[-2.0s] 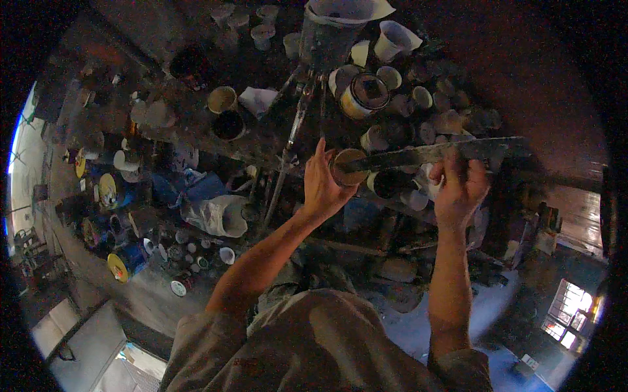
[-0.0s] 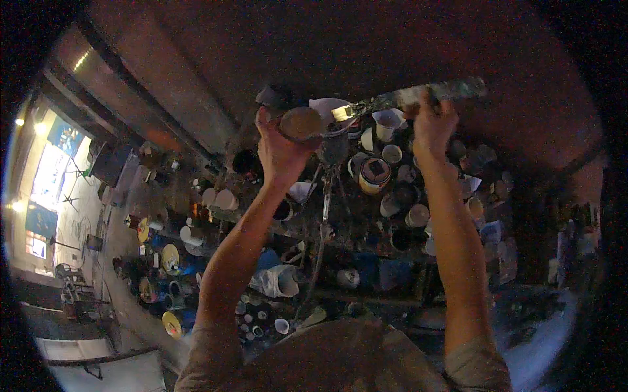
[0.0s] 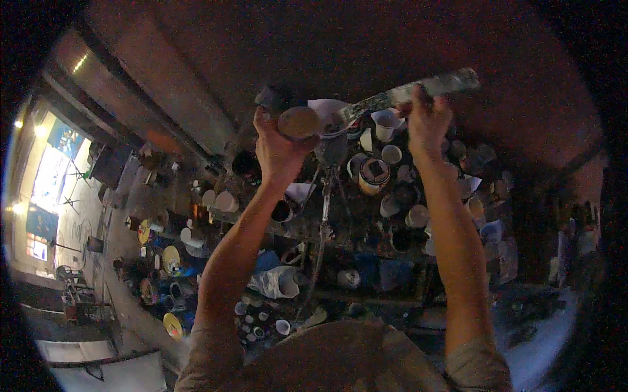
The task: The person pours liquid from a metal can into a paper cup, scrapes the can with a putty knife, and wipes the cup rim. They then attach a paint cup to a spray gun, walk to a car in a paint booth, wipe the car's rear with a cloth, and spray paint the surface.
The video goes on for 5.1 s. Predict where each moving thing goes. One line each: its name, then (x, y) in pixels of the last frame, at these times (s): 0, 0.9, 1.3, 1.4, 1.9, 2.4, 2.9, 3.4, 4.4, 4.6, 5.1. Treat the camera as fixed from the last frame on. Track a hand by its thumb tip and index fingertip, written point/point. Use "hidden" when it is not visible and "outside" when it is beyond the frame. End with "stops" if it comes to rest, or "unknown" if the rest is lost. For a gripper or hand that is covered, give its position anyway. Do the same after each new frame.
paper cup: (298, 124) (298, 112) (297, 113) (298, 113) (298, 110) (306, 102) (305, 97) (304, 92) (352, 375) (343, 384) (346, 384)
long metal putty knife: (408, 94) (387, 72) (390, 73) (390, 73) (396, 72) (406, 74) (414, 83) (407, 99) (396, 363) (390, 355) (352, 347)
left hand: (319, 138)/(266, 108) (303, 132)/(268, 82) (302, 132)/(271, 83) (302, 131)/(273, 83) (297, 130)/(279, 80) (300, 113)/(297, 71) (317, 104)/(338, 84) (302, 105)/(288, 61) (342, 381)/(363, 347) outside/(353, 365) (344, 390)/(346, 369)
right hand: (417, 90)/(419, 93) (376, 79)/(383, 79) (383, 77)/(387, 79) (383, 77)/(387, 80) (385, 77)/(388, 79) (392, 79)/(396, 80) (402, 88)/(403, 90) (412, 100)/(410, 101) (404, 359)/(404, 360) (406, 381)/(401, 376) (372, 384)/(388, 383)

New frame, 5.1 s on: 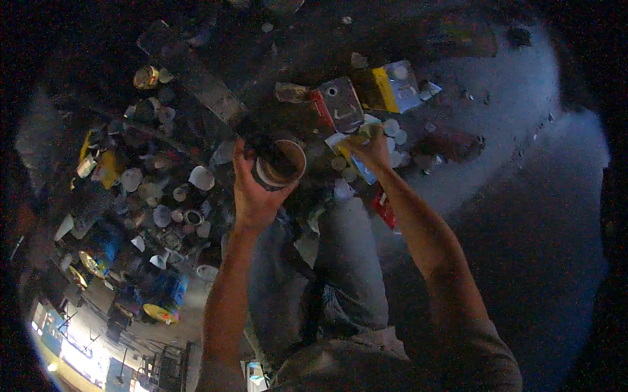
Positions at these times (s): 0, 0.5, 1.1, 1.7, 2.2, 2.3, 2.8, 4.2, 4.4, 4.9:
paper cup: (280, 164) (270, 109) (268, 102) (282, 90) (286, 90) (286, 91) (286, 88) (291, 105) (295, 126) hidden
long metal putty knife: (208, 90) (231, 70) (236, 60) (259, 45) (267, 42) (268, 43) (268, 40) (263, 48) (269, 50) hidden
red metal can with silver top: (337, 105) (333, 104) (313, 87) (310, 92) (311, 91) (310, 91) (314, 89) (336, 92) stops
left hand: (294, 178)/(243, 135) (281, 116)/(243, 94) (275, 106)/(244, 92) (287, 100)/(255, 83) (294, 96)/(263, 78) (294, 96)/(263, 77) (293, 96)/(262, 76) (302, 114)/(263, 79) (305, 137)/(252, 94) unknown
right hand: (348, 140)/(370, 124) (340, 119)/(357, 91) (341, 96)/(316, 74) (338, 95)/(315, 77) (337, 97)/(317, 79) (336, 99)/(317, 79) (333, 97)/(316, 76) (314, 80)/(324, 48) (266, 83)/(269, 49) unknown

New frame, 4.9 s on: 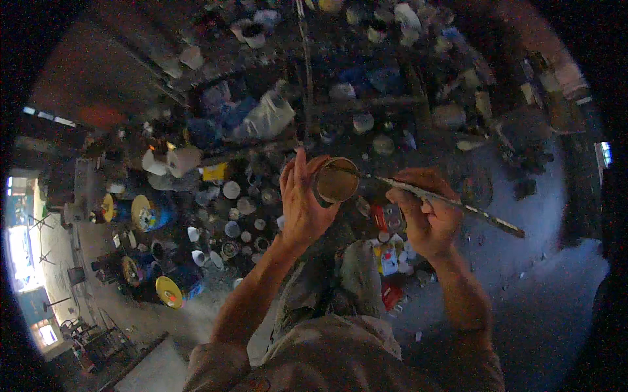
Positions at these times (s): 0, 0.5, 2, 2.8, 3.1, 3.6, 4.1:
paper cup: (336, 180) (292, 7) outside outside outside (221, 42) (228, 2)
long metal putty knife: (427, 194) outside outside outside outside outside outside
left hand: (341, 194)/(301, 150) (305, 45)/(252, 14) outside outside outside (233, 53)/(197, 57) (236, 23)/(205, 13)
right hand: (395, 190)/(396, 182) outside outside outside outside outside outside

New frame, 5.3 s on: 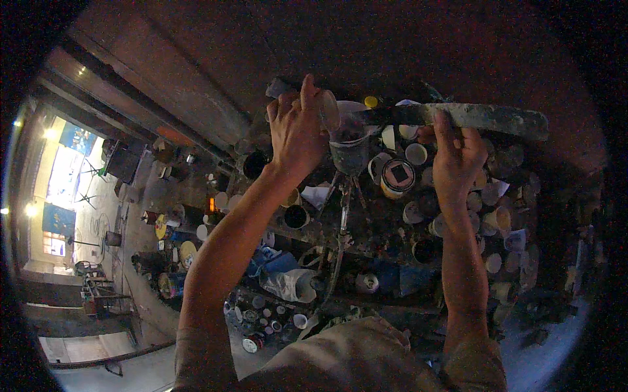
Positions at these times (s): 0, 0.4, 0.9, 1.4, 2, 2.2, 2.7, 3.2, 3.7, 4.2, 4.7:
paper cup: (327, 111) (326, 111) (248, 159) (271, 210) (271, 216) stops
long metal putty knife: (451, 116) (450, 115) (441, 113) (438, 105) (438, 107) (462, 111) (506, 123) (432, 77) (376, 66) (376, 64) (367, 73)
white paper cone strainer: (350, 122) (350, 122) (350, 122) (350, 122) (350, 122) (346, 120) (328, 107) (316, 102) (265, 143) (256, 208) (261, 211)
left hand: (317, 128)/(308, 76) (321, 124)/(309, 76) (272, 170)/(229, 154) (283, 213)/(253, 206) (289, 169)/(282, 161) (329, 115)/(319, 116) (305, 108)/(305, 110) (299, 109)/(298, 112) (253, 153)/(253, 156) (248, 216)/(249, 225) (260, 252)/(260, 251)
right hand: (439, 119)/(438, 121) (439, 117)/(435, 120) (452, 117)/(450, 113) (458, 108)/(454, 107) (445, 110)/(444, 112) (466, 119)/(470, 117) (488, 120)/(489, 110) (408, 93)/(411, 93) (365, 83)/(372, 85) (362, 78)/(372, 86) (359, 88)/(368, 89)

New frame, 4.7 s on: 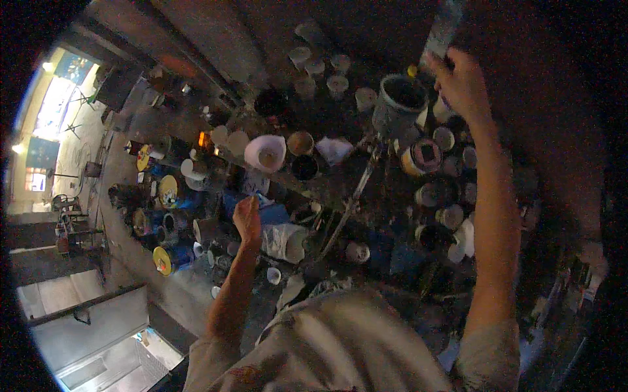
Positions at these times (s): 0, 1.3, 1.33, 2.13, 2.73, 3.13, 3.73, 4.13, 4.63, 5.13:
long metal putty knife: (439, 42) (433, 39) (430, 40) (428, 46) (449, 95) (415, 233) (273, 356) (258, 350) (272, 357) (283, 342)
spray gun with gray paint cup: (391, 120) (391, 120) (391, 120) (389, 130) (369, 198) (317, 273) (282, 312) (274, 322) (279, 324) (291, 312)
left hand: (251, 199)/(251, 198) (355, 187)/(348, 178) (362, 179)/(354, 172) (383, 169)/(374, 179) (366, 225)/(359, 219) (347, 274)/(338, 286) (313, 309)/(307, 302) (297, 317)/(294, 316) (297, 315)/(294, 316) (304, 309)/(301, 309)
right hand: (427, 52)/(432, 58) (421, 48)/(430, 54) (421, 47)/(429, 54) (414, 55)/(421, 66) (425, 128)/(427, 127) (406, 243)/(413, 230) (265, 348)/(264, 337) (254, 356)/(251, 351) (258, 362)/(257, 357) (276, 354)/(280, 349)

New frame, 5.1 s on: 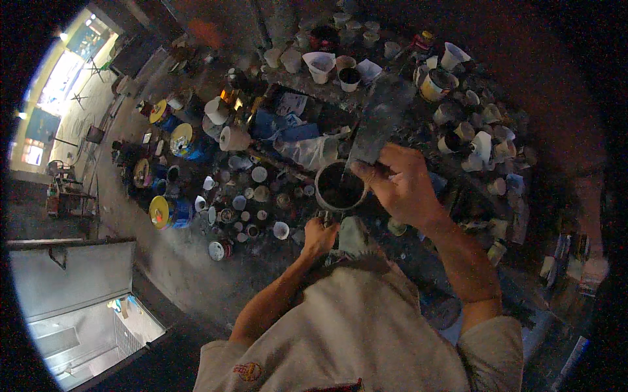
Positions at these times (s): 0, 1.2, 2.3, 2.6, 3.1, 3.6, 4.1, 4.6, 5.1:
long metal putty knife: (373, 132) (364, 129) (369, 93) (369, 77) (349, 73) (368, 65) (357, 64) (358, 59) (365, 50)
spray gun with gray paint cup: (336, 197) (330, 191) (325, 175) (328, 163) (334, 147) (333, 141) (333, 136) stops
left hand: (335, 225)/(330, 230) (336, 220)/(326, 220) (332, 208)/(326, 212) (335, 201)/(329, 206) (340, 188)/(335, 196) (344, 179)/(334, 188) (341, 175)/(330, 183) (339, 178)/(332, 186) (342, 176)/(335, 186)
right hand: (357, 167)/(360, 162) (350, 158)/(350, 159) (343, 125)/(343, 122) (346, 109)/(347, 111) (344, 92)/(348, 92) (355, 87)/(354, 85) (352, 88)/(352, 88) (348, 77)/(348, 76) (354, 79)/(350, 79)

